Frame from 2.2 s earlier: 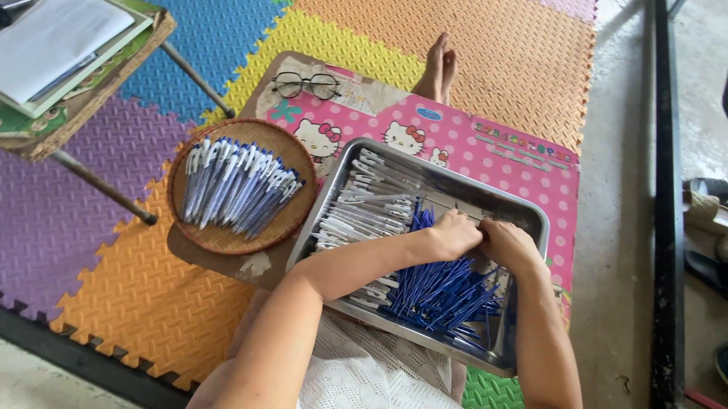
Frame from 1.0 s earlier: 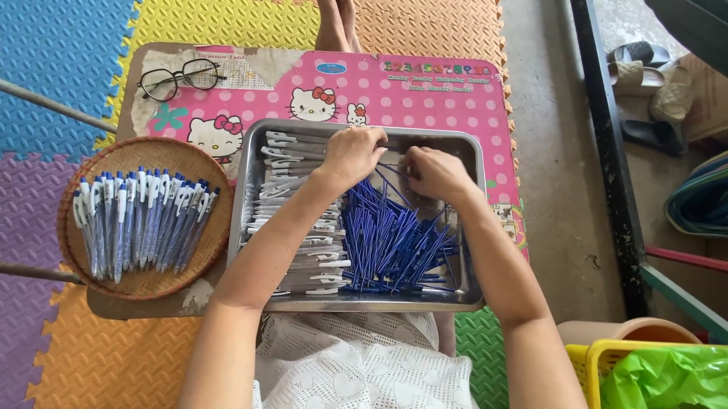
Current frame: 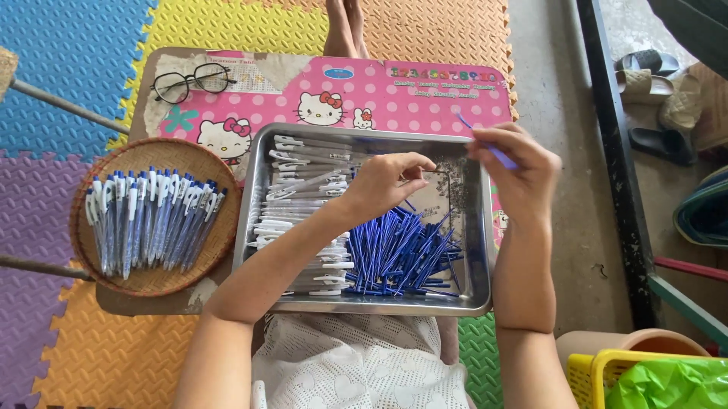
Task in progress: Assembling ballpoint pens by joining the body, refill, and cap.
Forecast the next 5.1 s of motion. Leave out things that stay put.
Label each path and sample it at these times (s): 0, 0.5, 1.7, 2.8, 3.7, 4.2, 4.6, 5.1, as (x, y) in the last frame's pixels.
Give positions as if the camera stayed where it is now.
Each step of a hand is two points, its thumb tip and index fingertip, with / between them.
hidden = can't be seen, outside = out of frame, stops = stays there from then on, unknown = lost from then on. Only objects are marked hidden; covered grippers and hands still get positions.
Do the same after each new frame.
blue ink refill: (486, 142) (536, 201) (579, 221) (511, 213) (424, 145) (439, 129) (435, 132) (434, 133)
small metal spring: hidden hidden hidden (418, 191) (411, 148) (416, 131) (408, 138) (406, 139)
left hand: (422, 185)/(429, 171) (388, 177)/(393, 171) (429, 193)/(430, 190) (422, 198)/(428, 185) (408, 150)/(404, 145) (346, 219)/(341, 203) (348, 217)/(346, 204) (341, 192)/(345, 189)
right hand: (475, 148)/(477, 133) (529, 205)/(549, 198) (576, 227)/(600, 219) (520, 216)/(541, 213) (435, 143)/(417, 143) (450, 124)/(431, 121) (445, 129)/(428, 127) (444, 128)/(427, 129)

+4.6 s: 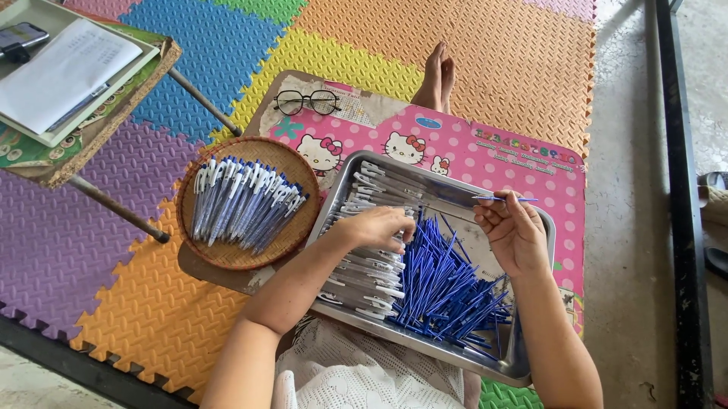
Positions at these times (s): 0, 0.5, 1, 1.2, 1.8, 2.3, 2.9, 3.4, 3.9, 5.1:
blue ink refill: (506, 199) (506, 199) (510, 207) (525, 218) (514, 224) (507, 219) hidden hidden hidden hidden
clear pen barrel with white clip: hidden hidden hidden (411, 188) (442, 217) (441, 219) (457, 224) (451, 213) (449, 213) (436, 194)
small metal spring: (479, 198) (477, 198) (479, 206) (481, 209) (475, 220) hidden hidden hidden hidden hidden
left hand: (400, 254)/(402, 242) (405, 229)/(408, 228) outside (442, 193)/(454, 163) (448, 221)/(461, 210) (445, 226)/(453, 212) (456, 239)/(462, 217) (451, 224)/(456, 208) (451, 224)/(455, 208) (436, 210)/(437, 193)
right hand: (516, 198)/(501, 192) (516, 197)/(500, 194) (520, 209)/(503, 203) (533, 219)/(519, 210) (510, 223)/(497, 219) (503, 217)/(490, 213) (479, 214)/(465, 196) (470, 256)/(471, 240) (459, 255)/(458, 244) (459, 243)/(456, 225)

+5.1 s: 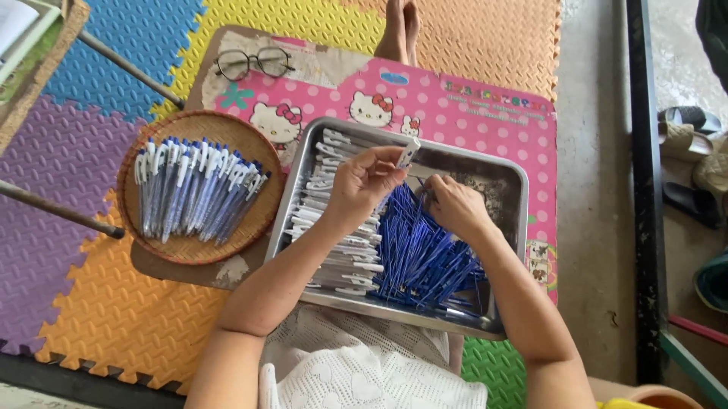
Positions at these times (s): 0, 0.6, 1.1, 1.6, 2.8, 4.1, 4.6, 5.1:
clear pen barrel with white clip: (405, 157) (401, 153) (401, 144) (402, 143) (382, 142) (433, 196) (434, 191) (434, 190)
blue pen push cap: hidden hidden hidden hidden hidden (478, 181) (461, 180) (459, 180)
left hand: (407, 175)/(407, 156) (403, 167)/(405, 148) (403, 161)/(405, 144) (403, 158)/(405, 142) (383, 149)/(388, 117) (430, 207)/(441, 186) (431, 199)/(438, 180) (426, 202)/(433, 188)
right hand: (434, 202)/(430, 185) (445, 196)/(440, 185) (450, 192)/(443, 180) (423, 206)/(420, 192) (446, 184)/(430, 170) (487, 176)/(499, 167) (471, 176)/(482, 173) (468, 176)/(474, 174)

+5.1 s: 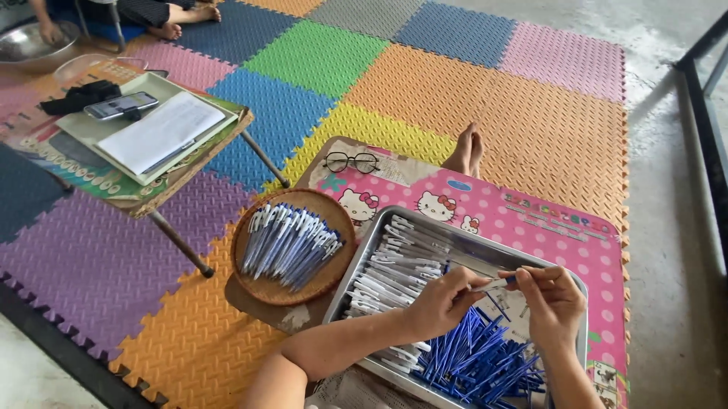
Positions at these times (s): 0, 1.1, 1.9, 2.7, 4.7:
clear pen barrel with white clip: (487, 285) (499, 274) (490, 270) (501, 271) hidden
blue pen push cap: (511, 279) (523, 256) (509, 253) (519, 257) hidden
left hand: (479, 295)/(486, 283) (489, 299)/(503, 288) (480, 290)/(490, 288) (488, 292)/(499, 291) (325, 240)/(324, 216)
right hand: (521, 278)/(527, 277) (517, 274)/(525, 256) (480, 282)/(505, 235) (484, 278)/(487, 254) unknown

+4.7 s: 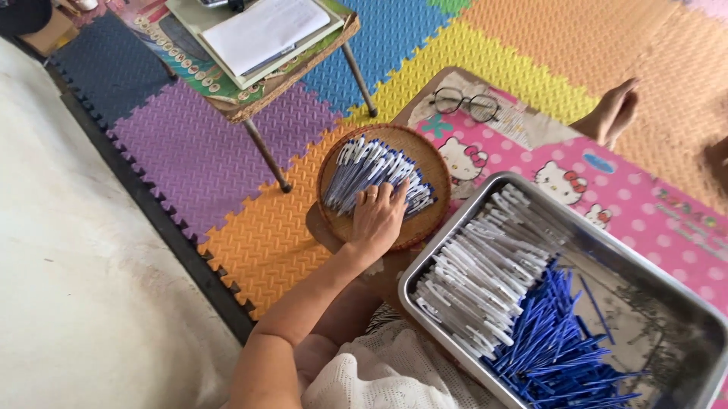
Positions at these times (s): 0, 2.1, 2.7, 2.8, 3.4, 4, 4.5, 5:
blue ink refill: (596, 309) (596, 309) (596, 309) (596, 309) (596, 309) hidden hidden (647, 278)
left hand: (402, 202)/(406, 177) (611, 308)/(611, 304) (586, 326)/(588, 316) (571, 363)/(580, 353) (563, 336)/(566, 333) (574, 278)/(580, 274) (581, 267)/(585, 260) (572, 271)/(579, 261)

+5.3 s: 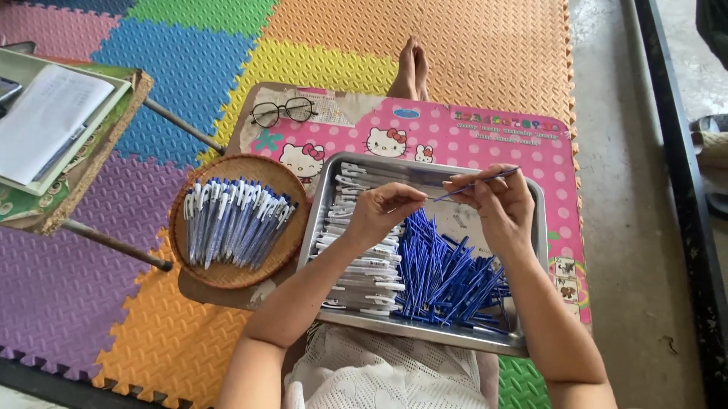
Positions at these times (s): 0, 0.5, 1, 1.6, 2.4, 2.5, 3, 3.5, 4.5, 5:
blue ink refill: (475, 184) (457, 208) (485, 201) (470, 198) (445, 187) (456, 181) (458, 177) (459, 183) (461, 199) (449, 192)
clear pen barrel with white clip: hidden hidden hidden hidden hidden hidden hidden (393, 225) (397, 200) (412, 206)
small metal spring: (425, 198) (423, 200) (416, 197) (417, 198) (417, 188) (431, 181) (433, 178) (431, 183) (428, 195) hidden
left hand: (422, 206)/(423, 196) (419, 206)/(420, 196) (403, 196)/(411, 189) (405, 202)/(409, 187) (407, 184)/(411, 172) (409, 206)/(406, 199) (389, 263)/(389, 252) (398, 228)/(406, 229) (417, 202)/(416, 189) (424, 204)/(426, 196)
right hand: (482, 184)/(486, 174) (471, 192)/(477, 162) (468, 207)/(455, 201) (472, 205)/(481, 199) (466, 183)/(448, 179) (480, 178)/(463, 173) (481, 174)/(466, 169) (495, 75)/(479, 62) (480, 199)/(464, 195) (455, 190)/(442, 192)

